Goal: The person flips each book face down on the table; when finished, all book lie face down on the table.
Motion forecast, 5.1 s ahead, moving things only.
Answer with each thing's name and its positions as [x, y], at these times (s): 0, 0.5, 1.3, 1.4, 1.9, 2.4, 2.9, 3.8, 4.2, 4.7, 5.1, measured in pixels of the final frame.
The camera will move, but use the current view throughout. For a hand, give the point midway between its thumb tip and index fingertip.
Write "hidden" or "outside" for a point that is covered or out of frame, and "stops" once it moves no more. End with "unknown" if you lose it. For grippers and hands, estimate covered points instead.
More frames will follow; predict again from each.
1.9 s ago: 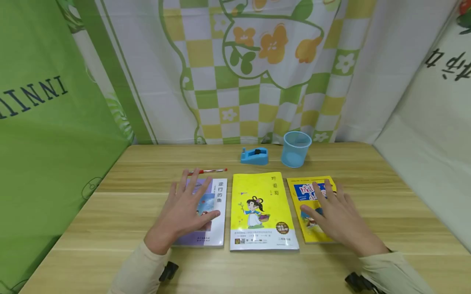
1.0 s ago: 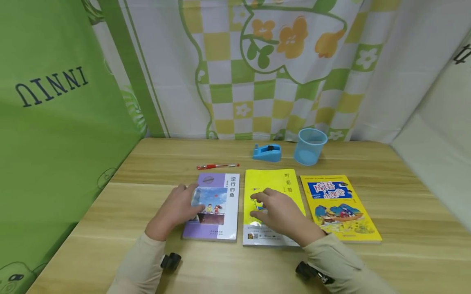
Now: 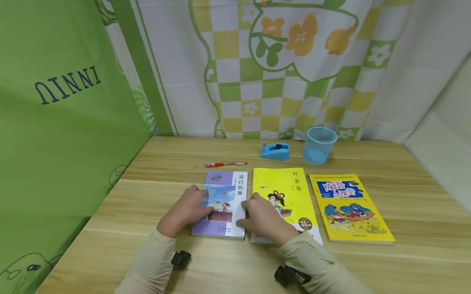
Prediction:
left hand: [214, 200] [214, 200] [211, 192] [210, 192] [212, 194] [213, 188] [212, 183] [212, 181] [211, 184] [215, 183] [220, 182]
right hand: [242, 216] [242, 215] [242, 216] [241, 216] [243, 214] [242, 215] [242, 216] [238, 212] [234, 210] [229, 207] [227, 203]

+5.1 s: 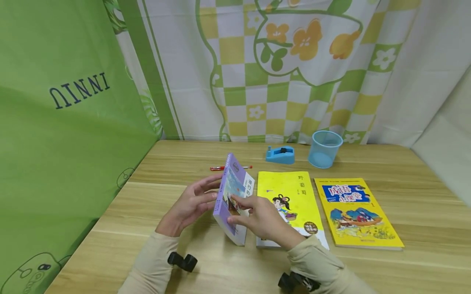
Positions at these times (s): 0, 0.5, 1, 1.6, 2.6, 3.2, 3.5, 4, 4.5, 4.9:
left hand: [225, 185] [226, 184] [227, 185] [227, 185] [228, 185] [231, 187] [233, 190] [236, 193] [239, 195] [241, 199]
right hand: [232, 206] [232, 203] [231, 202] [231, 201] [232, 200] [235, 192] [237, 190] [240, 190] [243, 191] [250, 193]

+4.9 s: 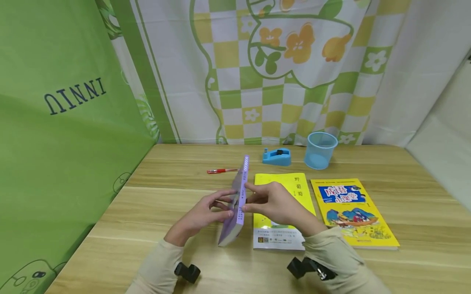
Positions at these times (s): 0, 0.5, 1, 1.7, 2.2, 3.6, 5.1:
purple book: [237, 200] [239, 201] [240, 203] [230, 204] [223, 206] stops
left hand: [238, 201] [240, 204] [241, 207] [233, 211] [226, 213] [228, 212] [268, 198]
right hand: [246, 195] [251, 197] [255, 201] [252, 208] [246, 221] [247, 214] [308, 201]

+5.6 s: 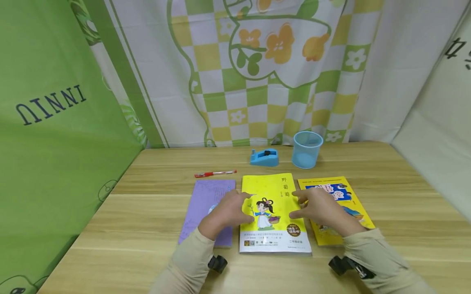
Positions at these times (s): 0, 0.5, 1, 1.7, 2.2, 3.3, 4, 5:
yellow book with white bottom band: [272, 212] [271, 212] [272, 212] [265, 208] [262, 206] [260, 205] [263, 204] [264, 204]
left hand: [255, 207] [255, 209] [253, 201] [248, 183] [244, 179] [246, 179] [253, 180] [257, 181]
right hand: [293, 204] [292, 210] [289, 211] [283, 210] [277, 209] [272, 209] [269, 204] [268, 201]

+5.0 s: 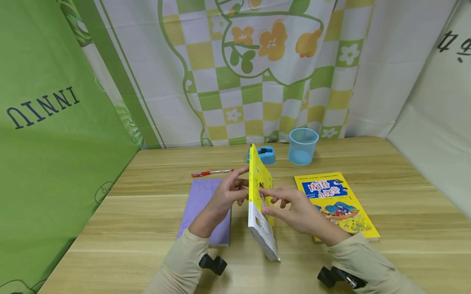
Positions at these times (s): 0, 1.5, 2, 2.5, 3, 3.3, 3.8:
left hand: [253, 179] [261, 182] [260, 182] [261, 183] [262, 187] [265, 189] [268, 190]
right hand: [263, 199] [265, 196] [265, 196] [267, 196] [269, 192] [273, 186] [276, 184]

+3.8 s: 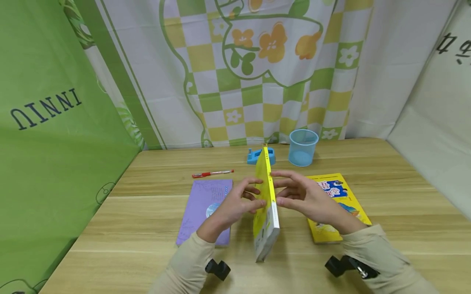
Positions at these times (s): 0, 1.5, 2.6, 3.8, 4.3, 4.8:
yellow book with white bottom band: [266, 203] [273, 205] [278, 209] [265, 213] stops
left hand: [268, 191] [272, 198] [273, 207] [262, 213] [259, 206] [243, 186]
right hand: [276, 185] [290, 188] [306, 202] [297, 223] [295, 210] [293, 183]

